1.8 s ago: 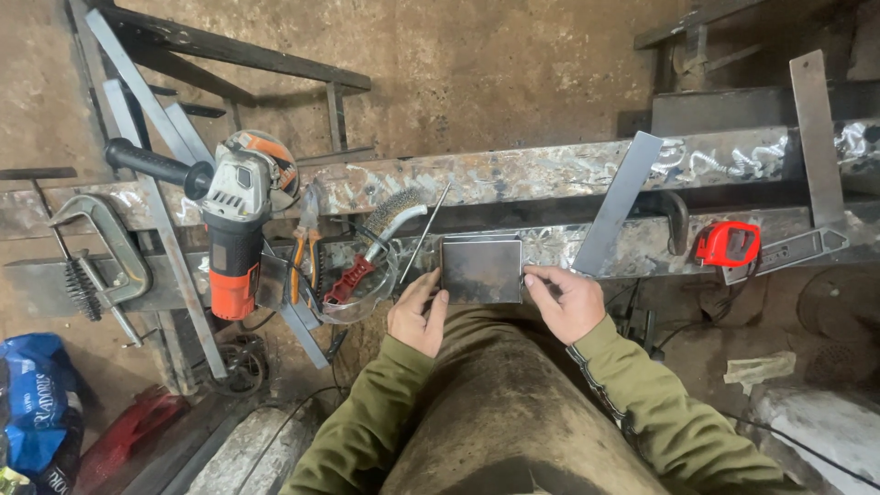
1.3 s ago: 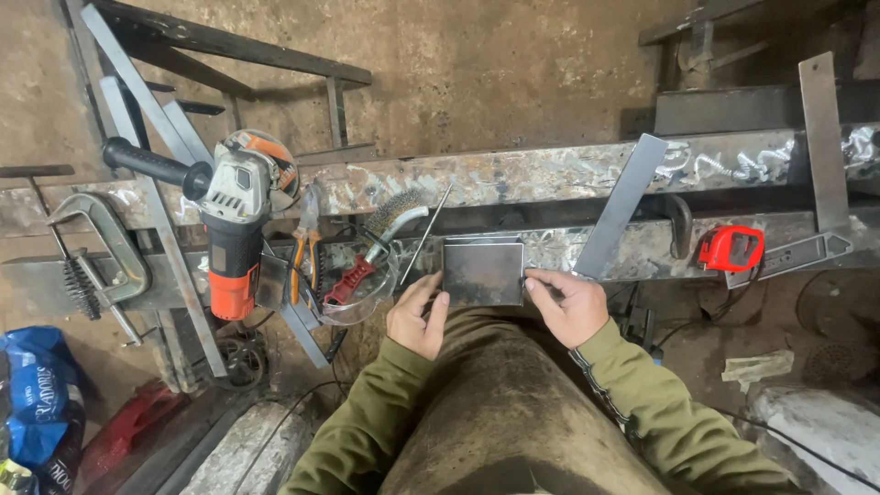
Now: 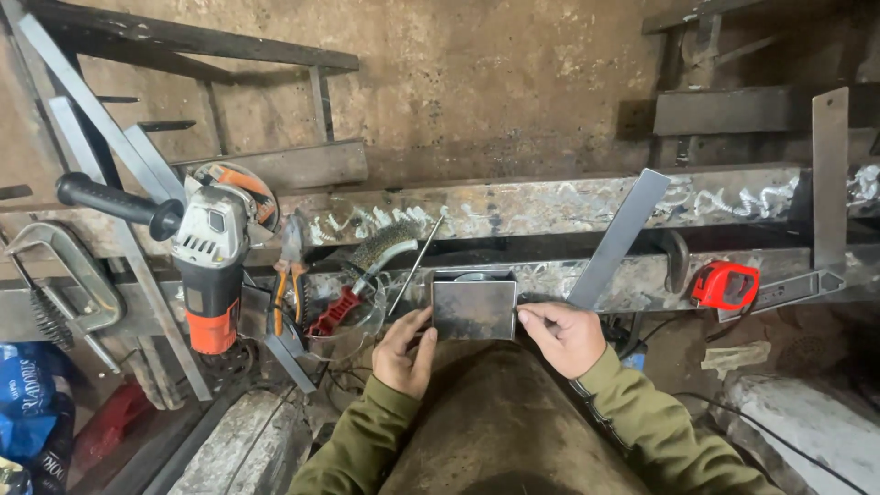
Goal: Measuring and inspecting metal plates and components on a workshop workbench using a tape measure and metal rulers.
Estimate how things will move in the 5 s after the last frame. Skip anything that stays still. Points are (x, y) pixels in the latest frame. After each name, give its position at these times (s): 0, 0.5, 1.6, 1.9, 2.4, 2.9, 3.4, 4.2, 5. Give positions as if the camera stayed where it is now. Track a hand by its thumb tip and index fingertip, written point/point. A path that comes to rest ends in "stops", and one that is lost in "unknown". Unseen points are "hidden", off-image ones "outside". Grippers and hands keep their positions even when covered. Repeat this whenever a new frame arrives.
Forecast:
red tape measure: (726, 286) (726, 286) (726, 286) (726, 286) (711, 287) (711, 375) outside hidden outside
small steel plate assembly: (473, 308) (470, 309) (481, 318) stops
left hand: (432, 331)/(427, 309) (439, 332)/(422, 304) (533, 330)/(427, 308) (529, 321)/(431, 300) stops
right hand: (525, 317)/(523, 307) (523, 318)/(521, 310) (538, 324)/(523, 315) (577, 345)/(558, 326) (717, 324)/(730, 263) (725, 421)/(700, 370) outside outside outside

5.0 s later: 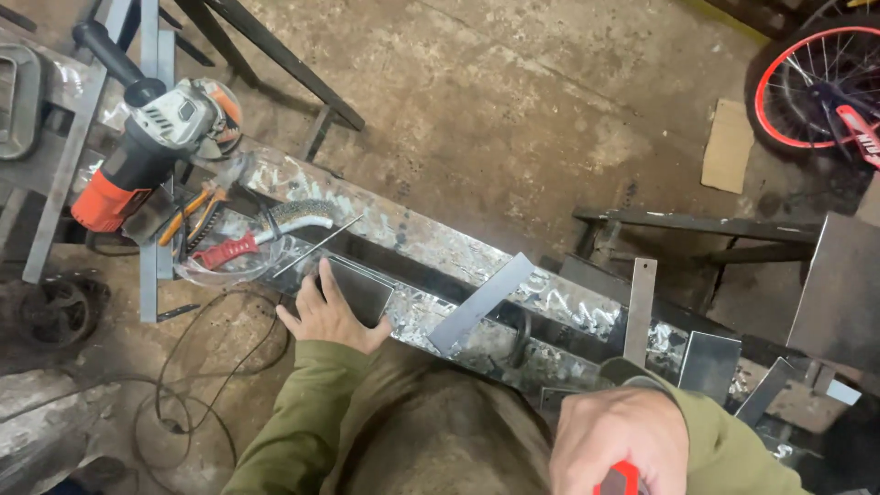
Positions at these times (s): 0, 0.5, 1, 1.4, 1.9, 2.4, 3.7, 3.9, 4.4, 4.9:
red tape measure: (620, 480) (503, 298) (418, 275) (420, 284) (424, 294) stops
right hand: outside (494, 315)/(486, 287) (410, 291)/(406, 273) (417, 300)/(412, 282) (421, 304)/(420, 281) stops

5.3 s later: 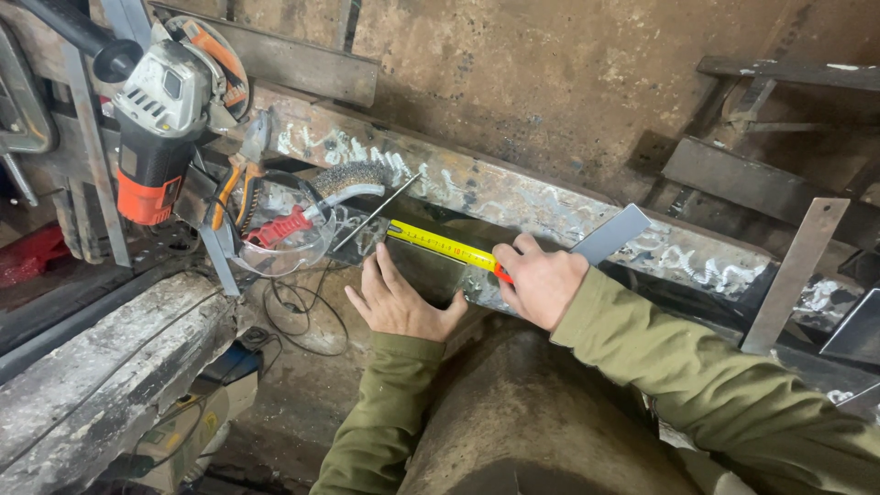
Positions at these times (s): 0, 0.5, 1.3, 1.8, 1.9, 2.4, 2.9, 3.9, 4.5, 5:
red tape measure: (503, 272) (503, 272) (504, 267) (536, 220) (524, 203) (536, 202) stops
flat steel strip: (602, 241) (602, 241) (602, 241) (602, 241) (602, 241) (602, 241) (602, 241) (602, 241) (602, 241) (599, 276)
small steel plate assembly: (426, 272) (426, 271) (426, 269) (426, 281) (428, 284) (425, 298) (415, 286) stops
left hand: (462, 291)/(376, 244) (461, 289)/(377, 243) (462, 290)/(376, 244) (465, 298)/(372, 252) (466, 301)/(373, 253) (462, 316)/(368, 267) (369, 272)/(365, 252) (372, 339)/(367, 315) (541, 388)/(538, 352) (585, 316)/(558, 270)
right hand: (501, 286)/(503, 259) (502, 284)/(501, 258) (502, 281)/(503, 256) (526, 253)/(549, 212) (510, 242)/(524, 198) (508, 282)/(525, 263) (464, 327)/(490, 296) (462, 375)/(481, 371) (584, 414)/(600, 410) (596, 432)/(603, 432)

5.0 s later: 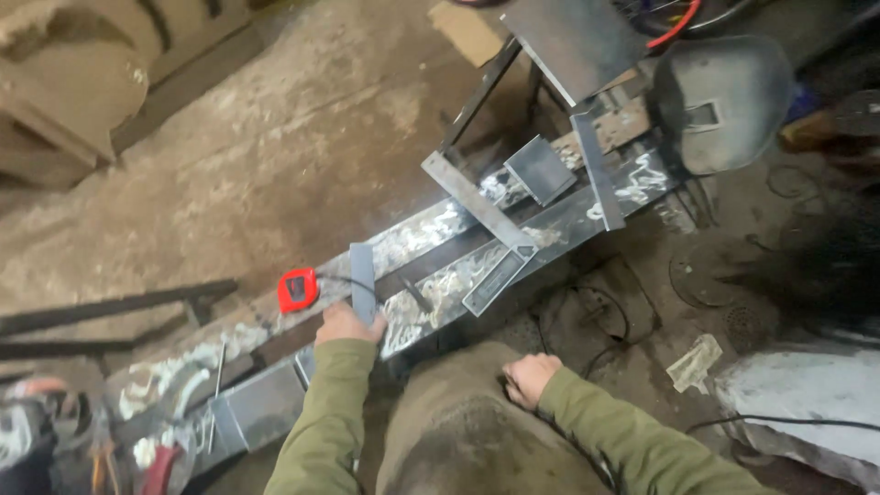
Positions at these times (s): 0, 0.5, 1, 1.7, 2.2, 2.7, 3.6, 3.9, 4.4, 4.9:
red tape measure: (297, 289) (297, 289) (297, 289) (297, 289) (293, 292) (499, 299) (673, 280) (663, 265) (638, 250) (633, 255)
flat steel strip: (363, 289) (447, 352) (560, 267) (637, 162) stops
left hand: (383, 317)/(341, 310) (448, 361)/(440, 363) (545, 315)/(533, 298) (478, 341)/(456, 329) (316, 300)/(270, 297) (477, 317)/(489, 273) (492, 217)/(488, 210) (541, 236)/(528, 230) (559, 257)/(551, 255) (557, 257)/(548, 257)
right hand: (510, 386)/(517, 382) (502, 378)/(504, 390) (593, 318)/(577, 302) (651, 203)/(651, 202) (571, 335)/(572, 355) (507, 331)/(501, 257) (665, 290)/(655, 263) (656, 267)/(658, 250) (632, 254)/(639, 243) (627, 259)/(635, 245)

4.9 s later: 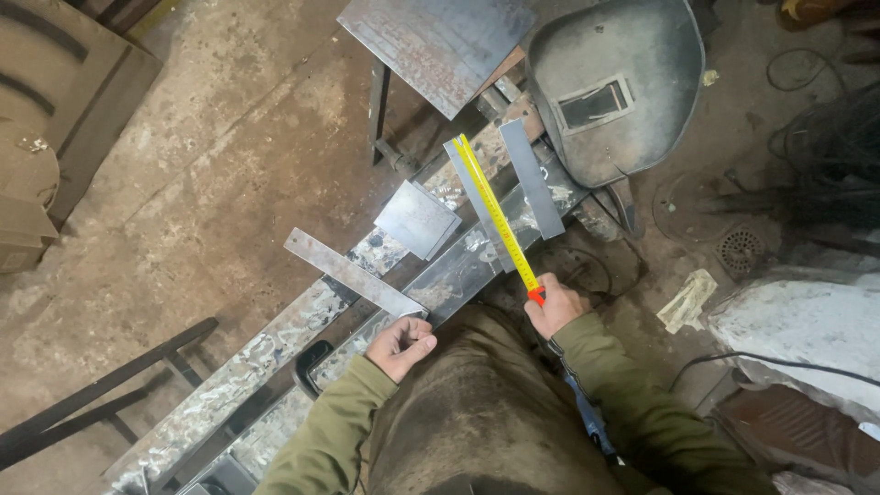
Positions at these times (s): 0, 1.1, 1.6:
red tape measure: (538, 296) (518, 339) (399, 396)
left hand: (432, 341)/(429, 334) (446, 359)/(421, 333) (396, 371)/(399, 363)
right hand: (529, 303)/(540, 282) (513, 341)/(524, 290) (495, 309)/(499, 314)

